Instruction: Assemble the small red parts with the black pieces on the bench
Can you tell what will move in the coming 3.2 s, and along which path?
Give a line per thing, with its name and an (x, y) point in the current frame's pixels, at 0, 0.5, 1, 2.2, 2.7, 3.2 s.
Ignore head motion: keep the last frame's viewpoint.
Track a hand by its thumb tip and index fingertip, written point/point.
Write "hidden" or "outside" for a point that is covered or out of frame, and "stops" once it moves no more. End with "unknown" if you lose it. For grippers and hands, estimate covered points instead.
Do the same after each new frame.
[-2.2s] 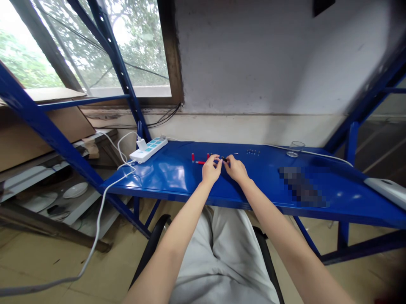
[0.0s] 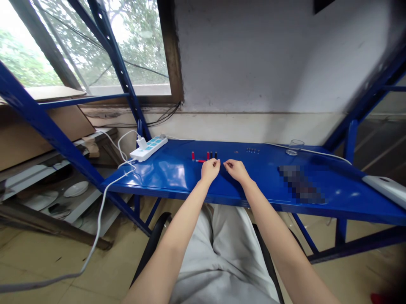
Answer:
left hand: (219, 160)/(219, 168) (209, 155)/(212, 162) (205, 154)/(209, 160) (222, 161)/(223, 159) (221, 159)/(222, 158) (220, 157)/(221, 164)
right hand: (225, 164)/(223, 167) (223, 164)/(220, 164) (215, 161)/(216, 159) (232, 156)/(227, 157) (231, 154)/(227, 160) (231, 155)/(226, 161)

